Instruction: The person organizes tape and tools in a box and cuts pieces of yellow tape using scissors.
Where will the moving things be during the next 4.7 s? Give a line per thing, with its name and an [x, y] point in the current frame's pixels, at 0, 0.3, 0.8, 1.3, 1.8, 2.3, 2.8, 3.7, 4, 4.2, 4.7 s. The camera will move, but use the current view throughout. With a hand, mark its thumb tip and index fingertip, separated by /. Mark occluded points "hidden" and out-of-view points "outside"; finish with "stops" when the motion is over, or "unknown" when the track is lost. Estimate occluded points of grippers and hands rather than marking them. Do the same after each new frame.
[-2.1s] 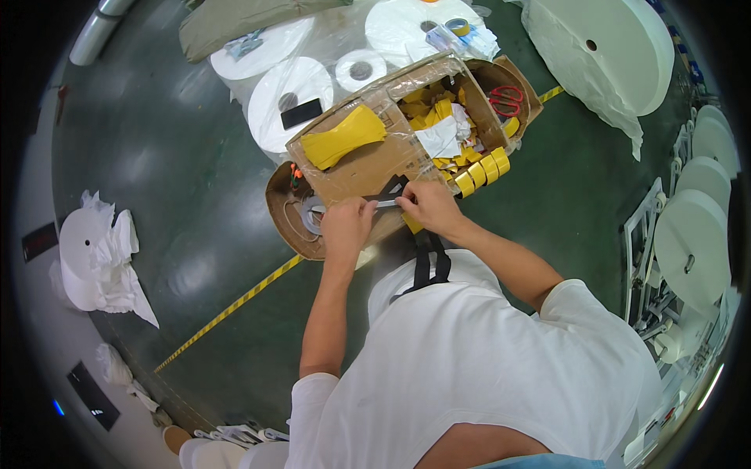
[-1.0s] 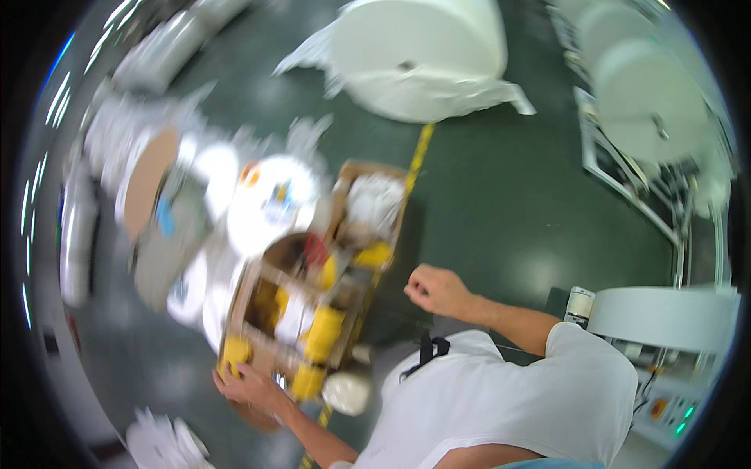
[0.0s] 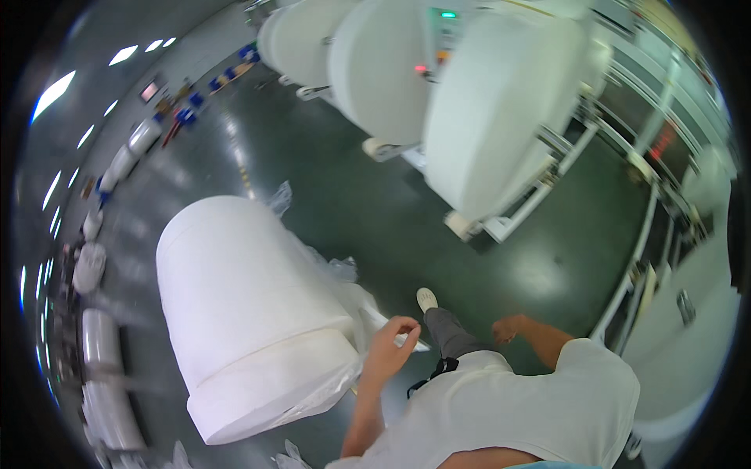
left hand: [417, 334]/[415, 328] [338, 227]/[337, 227] [260, 123]/[261, 125] [243, 139]/[244, 141] [225, 115]/[226, 116] [229, 98]/[229, 101] [229, 75]/[229, 76] [241, 38]/[243, 40] [247, 27]/[250, 30] [249, 23]/[252, 25] [252, 20]/[255, 23]
right hand: [501, 342]/[504, 342] [351, 219]/[353, 218] [348, 156]/[351, 157] [289, 95]/[291, 96] [271, 89]/[274, 89] [256, 68]/[259, 69] [272, 40]/[274, 41] [258, 4]/[256, 2] [259, 6]/[257, 4] stops

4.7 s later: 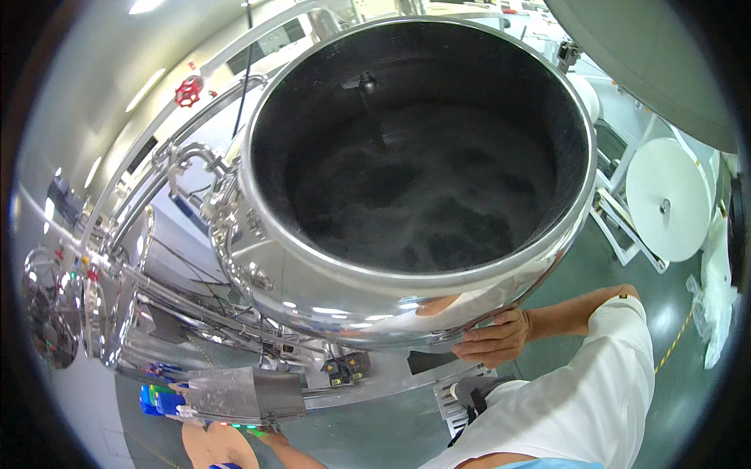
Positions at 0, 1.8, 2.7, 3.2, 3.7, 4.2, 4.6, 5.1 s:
left hand: [241, 423]/[253, 412] [457, 455]/[449, 458] [587, 366]/[583, 369] [568, 432]/[566, 434] outside outside [275, 438]/[263, 433] [248, 412]/[255, 410]
right hand: [479, 361]/[460, 351] [491, 361]/[487, 358] [666, 362]/[667, 360] [640, 378]/[640, 380] [578, 396]/[579, 395] [559, 401]/[559, 404] [528, 427]/[527, 432] [519, 464]/[516, 468]

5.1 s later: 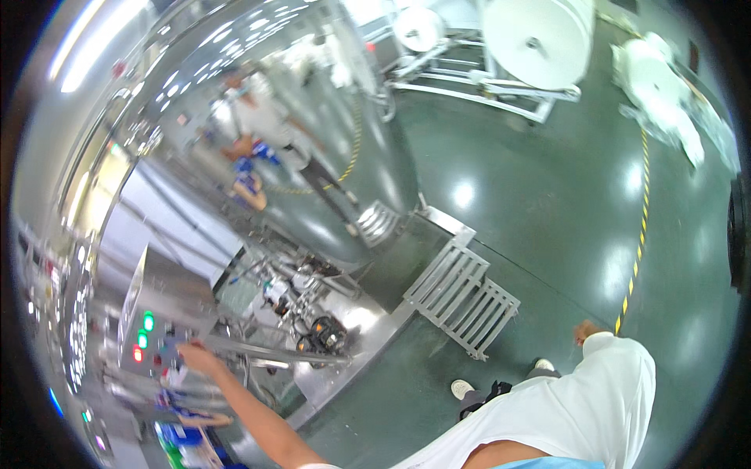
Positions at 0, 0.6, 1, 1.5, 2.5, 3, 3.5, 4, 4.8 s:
left hand: [176, 340]/[186, 342] [544, 249]/[552, 256] [564, 260]/[560, 266] [614, 130]/[615, 132] [608, 73]/[609, 76] [606, 65]/[605, 66] [606, 49]/[606, 50] [608, 35]/[609, 36] [613, 27]/[613, 28]
right hand: [570, 330]/[571, 337] [625, 293]/[623, 301] [651, 207]/[646, 215] [684, 247]/[682, 249] [658, 119]/[660, 121] [645, 76]/[644, 77] [637, 69]/[637, 71] [625, 51]/[626, 53] [641, 53]/[640, 53]

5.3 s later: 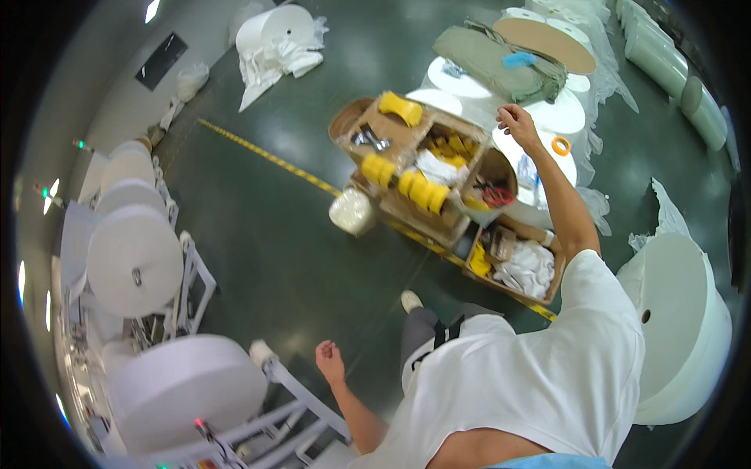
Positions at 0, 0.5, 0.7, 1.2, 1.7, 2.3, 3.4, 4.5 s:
black smartphone: hidden [424, 97] [424, 97] [421, 103] [422, 99] [420, 61] [439, 119] [426, 102]
left hand: [332, 345]/[328, 340] [378, 143]/[386, 132] [377, 151]/[388, 141] [376, 153]/[382, 143] [377, 153]/[382, 143] [376, 155]/[381, 143] [382, 153]/[379, 130] [373, 153]/[379, 140]
right hand: [498, 108]/[495, 110] [472, 91]/[475, 87] [449, 120]/[452, 117] [428, 130]/[438, 119] [430, 123]/[437, 110] [426, 84]/[436, 69] [442, 125]/[448, 116] [399, 150]/[401, 139]

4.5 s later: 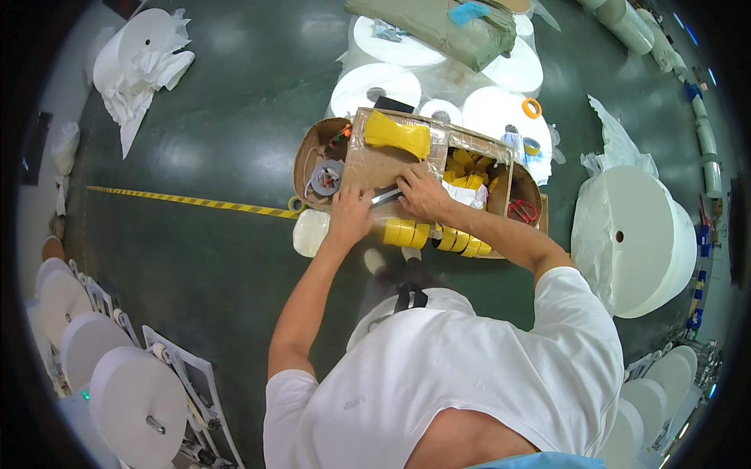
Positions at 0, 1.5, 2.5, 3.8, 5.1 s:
wide black tape strip: hidden [389, 255] [383, 188] [392, 185] [392, 185]
left hand: [368, 215]/[372, 195] [390, 270]/[389, 250] [327, 201]/[331, 190] [365, 187]/[364, 204] [382, 187]/[371, 192]
right hand: [402, 200]/[399, 182] [416, 263]/[400, 258] [399, 199]/[400, 181] [416, 166]/[416, 171] [402, 183]/[410, 183]

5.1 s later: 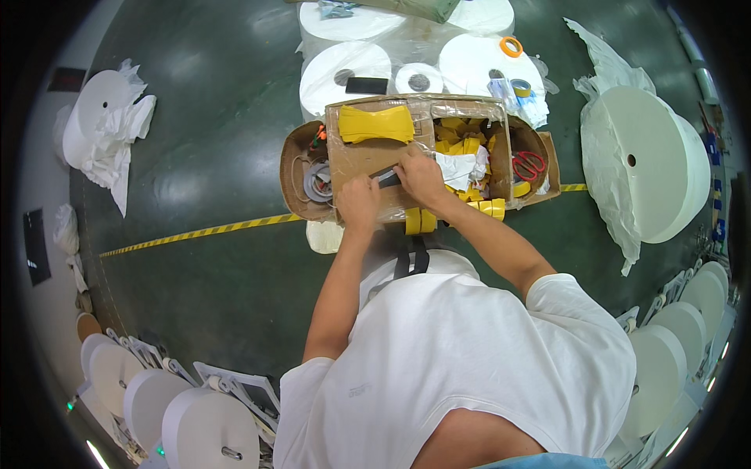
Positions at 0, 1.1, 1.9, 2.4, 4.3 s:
wide black tape strip: hidden hidden [414, 228] [397, 204] [389, 172]
left hand: [377, 179]/[367, 186] [413, 226]/[394, 214] [411, 244]/[406, 223] [389, 213]/[388, 192] [360, 198]/[365, 212]
right hand: [397, 168]/[404, 166] [409, 209]/[401, 210] [435, 244]/[419, 203] [407, 215]/[403, 193] [422, 205]/[425, 210]

